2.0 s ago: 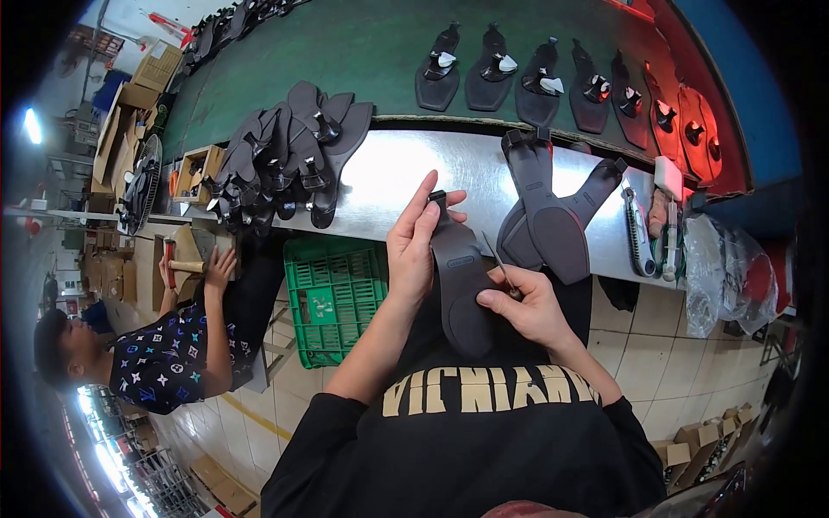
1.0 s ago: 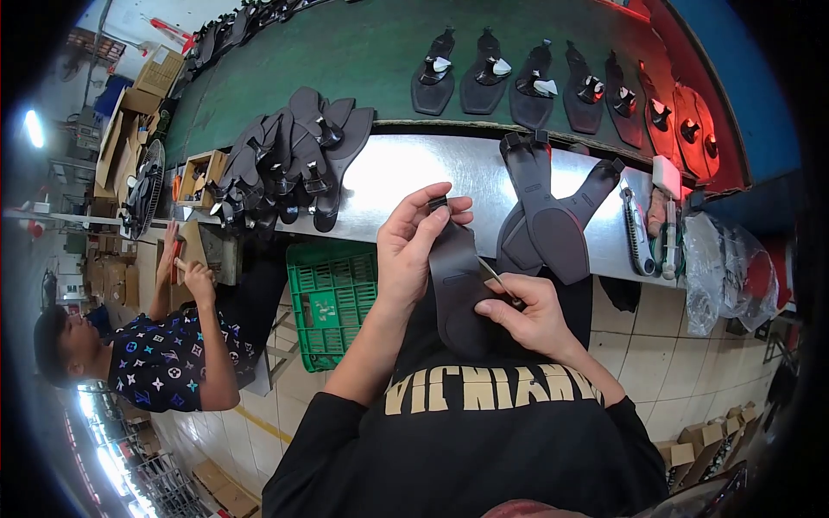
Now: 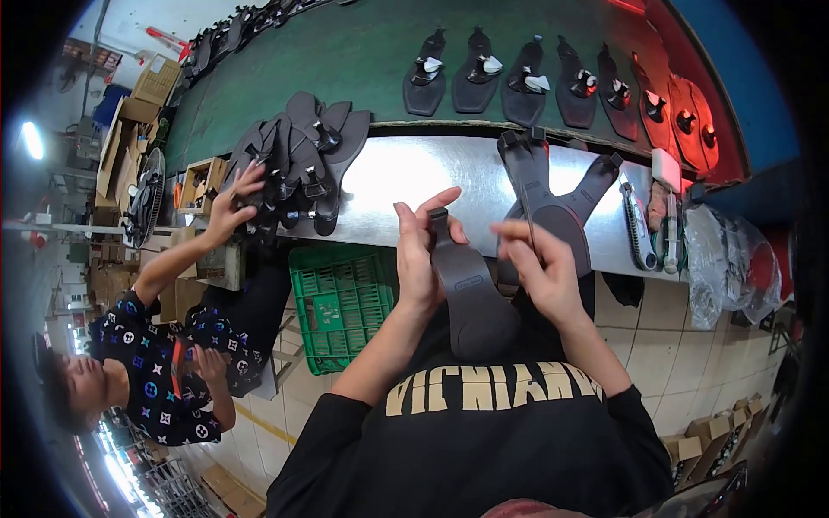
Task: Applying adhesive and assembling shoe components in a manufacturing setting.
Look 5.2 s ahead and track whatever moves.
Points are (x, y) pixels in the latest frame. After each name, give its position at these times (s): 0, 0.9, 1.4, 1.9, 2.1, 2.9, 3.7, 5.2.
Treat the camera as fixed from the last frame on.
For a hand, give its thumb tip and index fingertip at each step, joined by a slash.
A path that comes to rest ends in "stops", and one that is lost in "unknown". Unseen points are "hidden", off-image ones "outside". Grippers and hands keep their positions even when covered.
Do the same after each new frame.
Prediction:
black sandal sole with attached heel: (469, 287) (485, 303) (475, 306) (475, 310) (475, 308) (473, 313) (481, 314) (459, 325)
metal awl with wooden handle: (534, 249) (495, 214) (505, 223) (505, 224) (506, 224) (493, 253) (497, 252) (496, 275)
left hand: (393, 205)/(453, 193) (408, 240)/(466, 205) (406, 218)/(464, 202) (414, 221)/(475, 213) (411, 221)/(475, 210) (383, 211)/(482, 232) (394, 215)/(490, 242) (388, 219)/(482, 209)
right hand: (510, 250)/(497, 233) (471, 238)/(465, 223) (476, 236)/(467, 223) (482, 236)/(469, 228) (479, 238)/(472, 228) (503, 257)/(506, 247) (506, 263)/(513, 260) (503, 283)/(477, 240)

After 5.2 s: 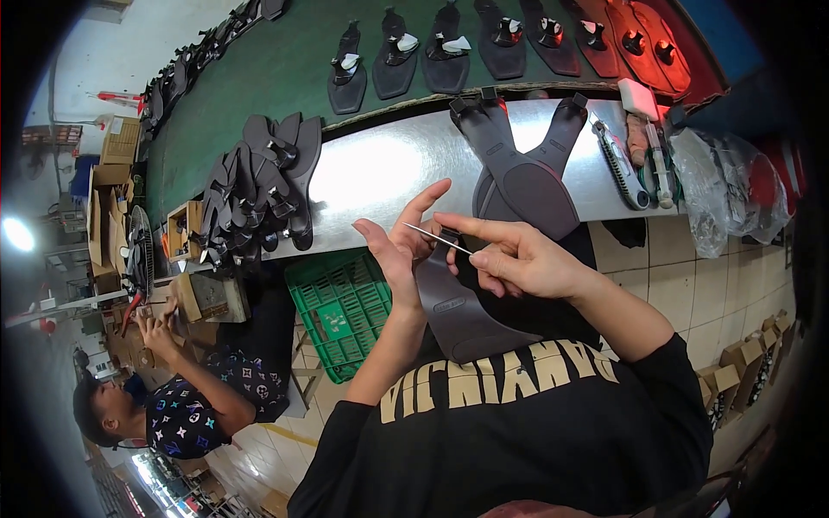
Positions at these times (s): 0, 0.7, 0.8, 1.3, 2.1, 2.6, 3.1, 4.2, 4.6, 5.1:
black sandal sole with attached heel: (456, 308) (453, 302) (453, 303) (457, 300) (199, 174) (252, 151) hidden hidden hidden hidden
metal awl with wooden handle: (471, 254) (479, 249) (478, 252) (483, 238) (545, 183) (552, 150) (559, 154) (567, 162) stops
black sandal sole: (346, 78) (346, 78) (346, 78) (346, 78) (346, 78) (331, 62) (351, 77) (490, 236) (493, 234) (500, 237)
glossy black heel with white patch: (345, 67) (345, 67) (345, 67) (345, 67) (345, 67) (328, 73) (308, 67) (430, 220) stops
left hand: (344, 224)/(445, 188) (363, 211)/(460, 203) (363, 211)/(460, 206) (373, 209)/(467, 211) (178, 226)/(169, 222) (342, 78)/(317, 71) (319, 76)/(307, 69) (421, 230)/(419, 196) (427, 234)/(421, 198) (425, 241)/(419, 210)
right hand: (479, 261)/(444, 222) (484, 253)/(452, 222) (480, 255)/(451, 222) (488, 251)/(458, 227) (539, 159)/(510, 144) (557, 155)/(545, 129) (539, 162)/(536, 159) (497, 254)/(483, 211) (500, 253)/(483, 209) (493, 250)/(476, 208)

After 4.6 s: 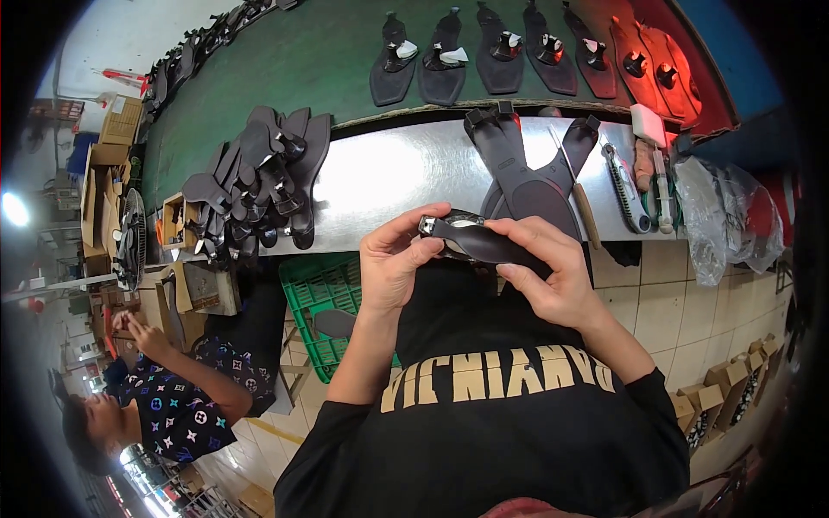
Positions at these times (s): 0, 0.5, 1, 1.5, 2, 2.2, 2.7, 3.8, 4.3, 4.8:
metal awl with wooden handle: (575, 183) (575, 183) (575, 183) (575, 183) (575, 183) (575, 183) (575, 183) (575, 183) (577, 176) (473, 263)
black sandal sole: (501, 249) (507, 252) (516, 265) (515, 261) (501, 267) (502, 265) (514, 268) (507, 294) (449, 178) (484, 173)
glossy black heel with white patch: (444, 231) (437, 235) (447, 249) (455, 241) (450, 238) (450, 235) (442, 260) (447, 278) (393, 246) (430, 257)
left hand: (437, 245)/(434, 208) (433, 251)/(430, 220) (436, 268)/(447, 236) (446, 250)/(457, 215) (447, 249)/(455, 212) (446, 246)/(453, 210) (436, 245)/(452, 215) (461, 245)/(473, 256) (389, 225)/(394, 208) (422, 214)/(444, 217)
right hand: (508, 269)/(497, 225) (503, 266)/(491, 224) (488, 273)/(479, 238) (490, 262)/(480, 250) (481, 282)/(481, 260) (481, 278)/(483, 260) (490, 267)/(494, 251) (488, 259)/(491, 262) (577, 182)/(577, 164) (477, 268)/(466, 226)

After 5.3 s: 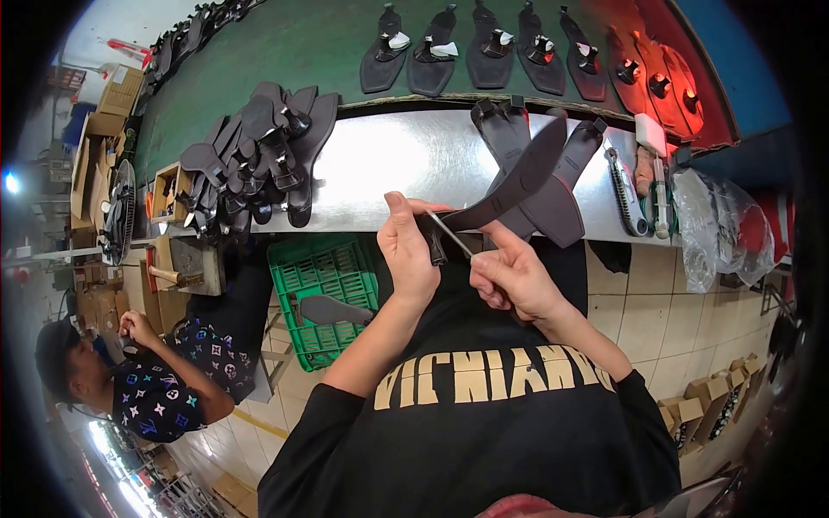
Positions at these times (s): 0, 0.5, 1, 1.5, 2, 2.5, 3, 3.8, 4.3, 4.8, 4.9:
metal awl with wooden handle: (475, 259) (463, 264) (460, 249) (509, 221) (597, 164) stops
black sandal sole: (512, 188) (510, 201) (358, 133) (219, 88) (256, 101) hidden hidden hidden hidden hidden hidden
glossy black heel with white patch: (434, 241) (415, 242) (426, 236) (228, 161) hidden hidden hidden hidden hidden hidden hidden
black sandal sole: (385, 57) (385, 57) (385, 57) (385, 57) (385, 57) (348, 60) (541, 201) (492, 244) (493, 248) (520, 261) (521, 262)
glossy black heel with white patch: (391, 45) (391, 45) (391, 45) (391, 45) (391, 45) (333, 38) (443, 203) (436, 224) (438, 229) (448, 242) (451, 243)
left hand: (384, 199)/(440, 215) (339, 207)/(421, 218) (396, 184)/(417, 218) (182, 171)/(220, 146) (327, 62)/(305, 55) (336, 39)/(323, 31) (436, 216)/(435, 180) (431, 236)/(431, 201) (433, 244)/(435, 207) (429, 261)/(446, 227) (429, 262)/(452, 231)
right hand: (473, 261)/(462, 223) (470, 266)/(467, 261) (462, 258)/(463, 254) (508, 225)/(508, 235) (597, 175)/(596, 153) (594, 171)/(595, 167) (529, 230)/(561, 198) (502, 267)/(494, 221) (506, 268)/(491, 223) (508, 275)/(491, 231) (504, 276)/(492, 236)

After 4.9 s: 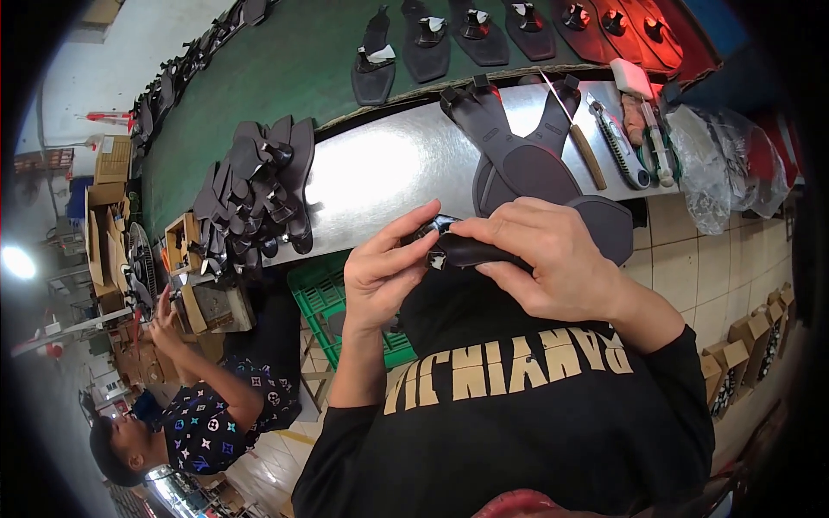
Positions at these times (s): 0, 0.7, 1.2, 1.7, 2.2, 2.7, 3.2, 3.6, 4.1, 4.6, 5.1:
metal awl with wooden handle: (574, 126) (574, 126) (574, 126) (574, 126) (574, 126) (574, 126) (574, 126) (574, 126) (574, 135) (578, 174) (454, 247)
black sandal sole: (518, 246) (527, 239) (515, 246) (504, 256) (499, 249) (520, 236) (515, 252) (463, 240) (429, 179) (401, 160) (439, 144)
glossy black heel with white patch: (439, 243) (451, 242) (442, 237) (446, 239) (441, 236) (443, 255) (445, 269) (395, 296) (393, 252) (381, 246) (407, 236)
left hand: (422, 266)/(434, 233) (435, 260)/(447, 221) (429, 256)/(439, 215) (442, 252)/(447, 218) (435, 246)/(444, 211) (433, 232)/(456, 222) (453, 250)/(461, 244) (385, 256)/(387, 244) (383, 231)/(394, 217) (364, 216)/(374, 210) (393, 202)/(408, 198)
right hand: (493, 268)/(470, 231) (490, 254)/(481, 237) (482, 258)/(476, 251) (483, 280)/(477, 259) (475, 274)/(474, 257) (480, 253)/(491, 247) (478, 257)/(485, 246) (516, 166)/(517, 153) (558, 157)/(558, 141) (566, 151)/(582, 158) (463, 247)/(439, 201)

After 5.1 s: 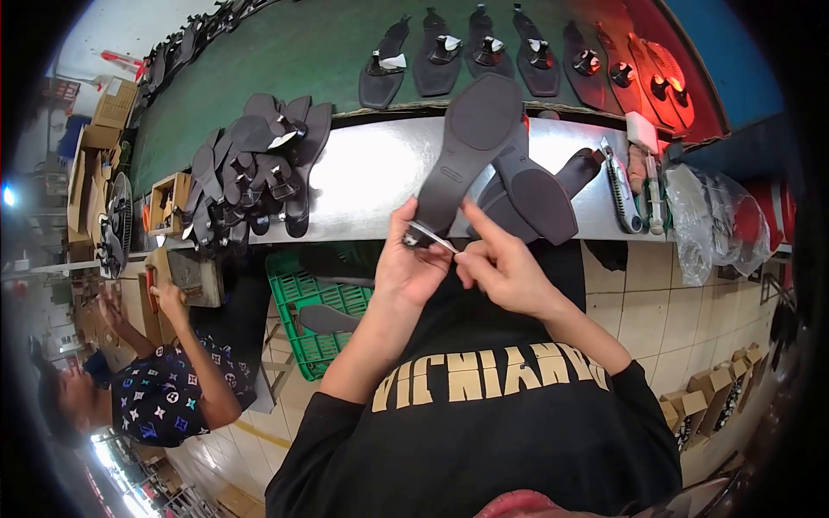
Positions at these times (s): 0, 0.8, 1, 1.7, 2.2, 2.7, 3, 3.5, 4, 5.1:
metal awl with wooden handle: (460, 255) (482, 241) (462, 253) (448, 249) (467, 245) (475, 244) (467, 260) (479, 259) (493, 257) (477, 294)
black sandal sole: (464, 155) (492, 184) (488, 189) (371, 153) (208, 127) hidden hidden hidden hidden hidden
glossy black heel with white patch: (417, 236) (409, 239) (409, 245) (418, 242) (227, 187) hidden hidden hidden hidden hidden
black sandal sole with attached heel: (334, 264) (334, 264) (334, 264) (334, 264) (334, 264) (334, 264) (329, 273) (385, 269) (455, 281) (468, 313)
left hand: (406, 200)/(421, 201) (362, 204)/(418, 218) (349, 208)/(414, 221) (386, 201)/(412, 216) (177, 183)/(218, 162) (369, 293)/(365, 272) (377, 285)/(373, 275) (407, 233)/(367, 236) (449, 225)/(452, 195) (406, 250)/(470, 288)
right hand: (468, 256)/(454, 209) (479, 241)/(455, 228) (460, 253)/(452, 252) (448, 251)/(450, 252) (466, 249)/(466, 258) (477, 246)/(477, 251) (469, 265)/(465, 265) (401, 294)/(398, 271) (470, 242)/(477, 263) (480, 299)/(461, 261)

